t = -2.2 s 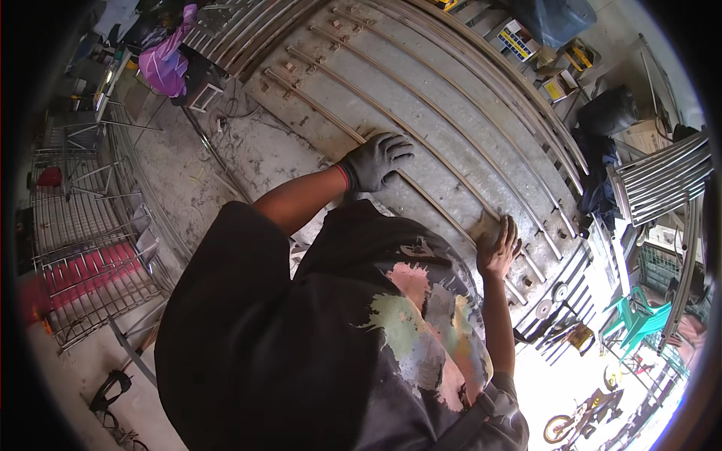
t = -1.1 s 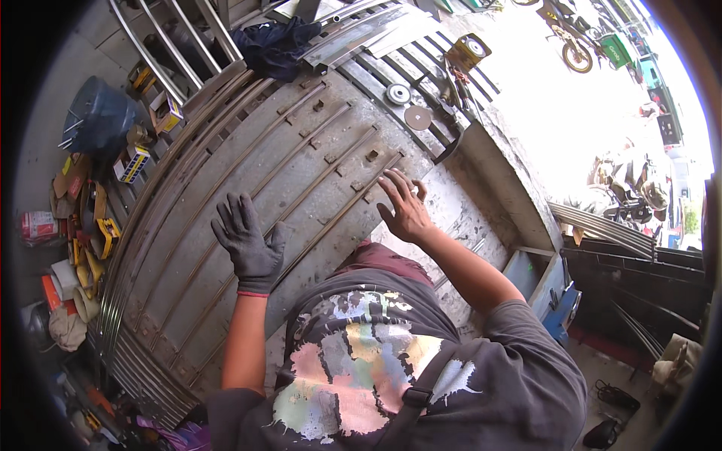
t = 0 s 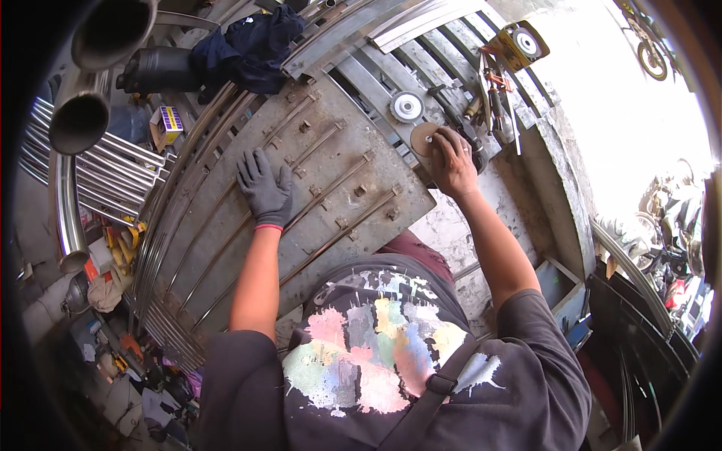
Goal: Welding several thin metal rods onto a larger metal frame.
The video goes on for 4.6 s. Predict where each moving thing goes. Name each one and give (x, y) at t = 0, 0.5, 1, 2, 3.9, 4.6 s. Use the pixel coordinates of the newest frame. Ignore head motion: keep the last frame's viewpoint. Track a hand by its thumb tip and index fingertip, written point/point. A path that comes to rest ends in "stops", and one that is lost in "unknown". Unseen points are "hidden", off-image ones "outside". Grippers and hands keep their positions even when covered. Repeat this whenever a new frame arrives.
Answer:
black TIG welding torch: (453, 117) (451, 108) (501, 111) (365, 195) (230, 258) (230, 258)
flat metal strip with holes: hidden hidden hidden hidden (150, 352) (195, 310)
left hand: (287, 165)/(258, 148) (283, 171)/(252, 154) (303, 260)/(273, 246) (246, 334)/(228, 333) (155, 354)/(146, 355) (208, 323)/(200, 318)
right hand: (437, 152)/(436, 135) (437, 149)/(438, 130) (480, 127)/(497, 125) (376, 218)/(376, 210) (192, 348)/(199, 339) (210, 337)/(220, 334)

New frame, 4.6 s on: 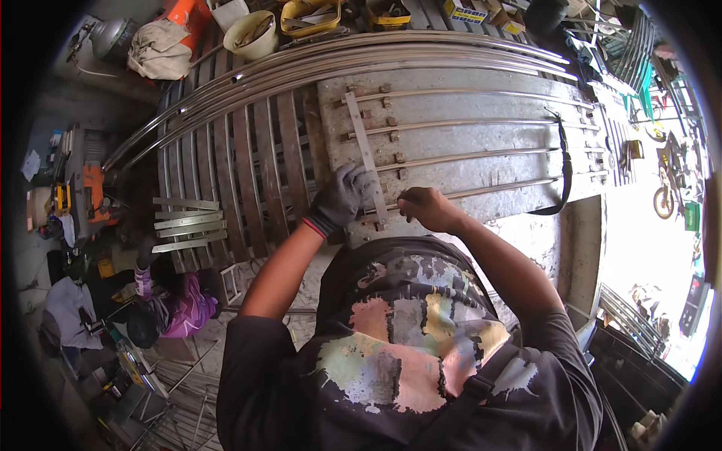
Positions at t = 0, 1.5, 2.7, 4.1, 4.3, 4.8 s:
left hand: (364, 189)/(365, 172) (368, 167)/(352, 116) (366, 164)/(354, 124) (372, 154)/(352, 105) (362, 180)/(351, 117) (355, 187)/(345, 122)
right hand: (399, 200)/(401, 208) (374, 204)/(382, 205) (371, 199)/(387, 203) (494, 210)/(500, 211) (528, 176)/(541, 169) (563, 161)/(566, 152)

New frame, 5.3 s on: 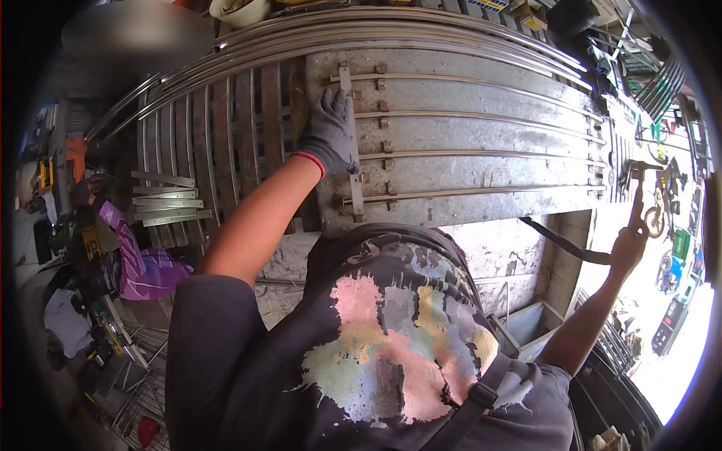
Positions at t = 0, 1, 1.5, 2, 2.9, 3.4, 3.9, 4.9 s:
black TIG welding torch: (637, 201) (388, 16) (347, 55) (347, 60) (336, 68) (338, 71) (387, 70) (382, 88)
flat metal strip with holes: (352, 140) (370, 138) (367, 144) (369, 144) (370, 150) (371, 151) (356, 145) (341, 152)
left hand: (353, 165)/(345, 97) (375, 156)/(363, 94) (370, 137)/(364, 111) (369, 133)/(364, 110) (375, 131)/(367, 115) (376, 132)/(371, 119) (359, 146)/(350, 118) (347, 149)/(341, 123)
right hand: (627, 227)/(636, 218) (435, 38)/(398, 1) (391, 68)/(363, 44) (396, 71)/(365, 48) (387, 87)/(355, 62) (385, 102)/(358, 67) (407, 101)/(407, 68) (387, 128)/(388, 91)

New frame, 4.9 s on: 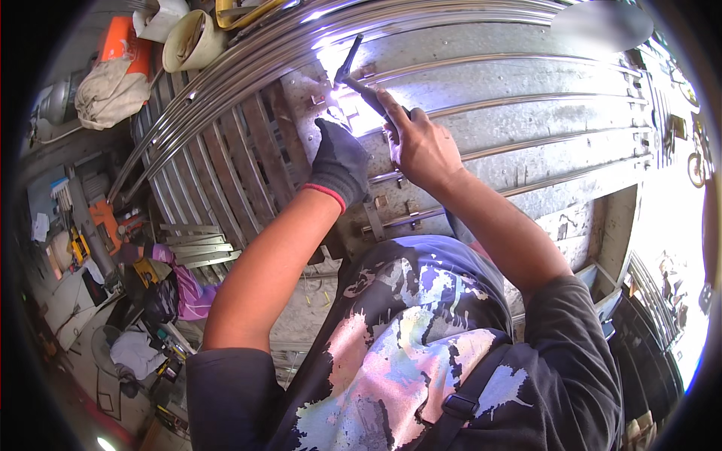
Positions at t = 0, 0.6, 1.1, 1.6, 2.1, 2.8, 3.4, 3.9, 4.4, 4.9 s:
black TIG welding torch: (368, 96) (374, 96) (369, 99) (362, 100) (419, 128) (423, 221) (414, 221) (410, 220) (412, 219) (399, 224)
flat metal strip with holes: (353, 161) (356, 160) (356, 162) (352, 163) (343, 162) (356, 148) (354, 151) (354, 154) (353, 151) (373, 136)
left hand: (359, 157)/(346, 129) (362, 162)/(342, 136) (364, 127)/(366, 127) (349, 140)/(345, 123) (344, 166)/(319, 127) (366, 180)/(341, 127) (361, 170)/(340, 147) (360, 175)/(342, 152) (345, 163)/(342, 124) (380, 164)/(344, 109)
right hand: (393, 133)/(381, 90) (391, 125)/(399, 83) (387, 133)/(387, 94) (382, 138)/(379, 96) (437, 166)/(449, 120) (436, 254)/(446, 220) (429, 253)/(434, 219) (425, 258)/(427, 225) (425, 254)/(427, 223) (429, 251)/(412, 217)

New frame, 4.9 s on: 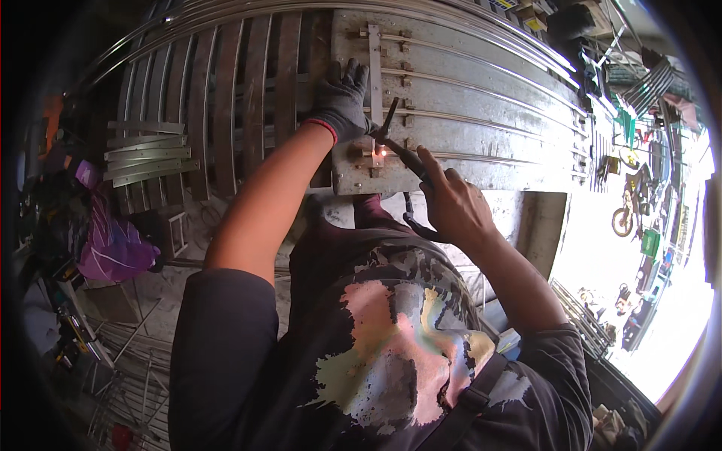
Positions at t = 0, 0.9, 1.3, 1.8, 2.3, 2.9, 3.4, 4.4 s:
black TIG welding torch: (405, 156) (378, 152) (374, 154) (390, 143) (432, 92) (407, 85) (403, 86) (413, 87)
flat metal strip with holes: (376, 96) (383, 95) (383, 94) (380, 96) (365, 102) (347, 104) stops
left hand: (372, 123)/(361, 65) (380, 121)/(369, 64) (376, 119)/(369, 65) (374, 121)/(367, 67) (366, 91)/(313, 71) (356, 100)/(320, 100) stops
right hand: (427, 189)/(423, 147) (422, 185)/(396, 148) (417, 191)/(398, 154) (425, 185)/(409, 137) (442, 121)/(454, 90) (414, 114)/(424, 84) (410, 116)/(416, 87) (417, 120)/(436, 88)

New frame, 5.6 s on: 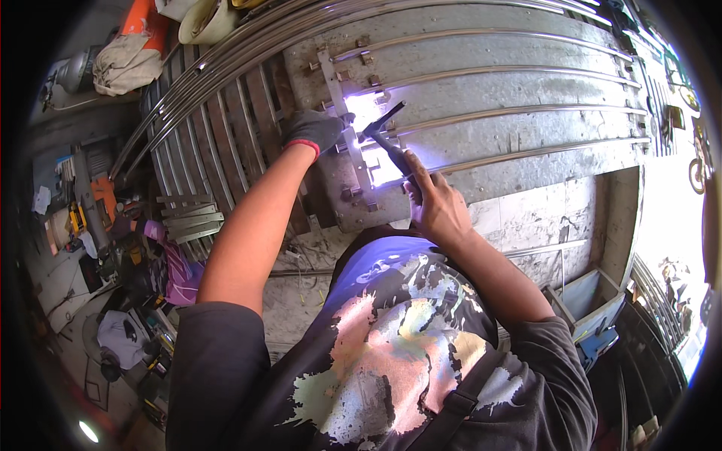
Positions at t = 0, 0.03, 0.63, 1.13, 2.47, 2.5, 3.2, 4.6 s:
black TIG welding torch: (393, 151) (393, 151) (392, 153) (380, 119) (327, 93) (327, 93) (331, 94) (355, 141)
flat metal strip with holes: (347, 127) (347, 128) (346, 129) (360, 123) (380, 112) (379, 113) (381, 114) (371, 117)
left hand: (352, 117)/(323, 127) (352, 117)/(323, 128) (352, 117)/(325, 128) (355, 112)/(320, 123) (329, 105)/(318, 103) (332, 102)/(318, 102) (355, 101)/(312, 100) (316, 91)/(297, 96)
right hand: (410, 191)/(411, 152) (410, 191)/(410, 151) (408, 192)/(408, 151) (416, 156)/(400, 100) (362, 96)/(332, 77) (362, 97)/(333, 78) (371, 105)/(341, 83) (410, 156)/(358, 130)

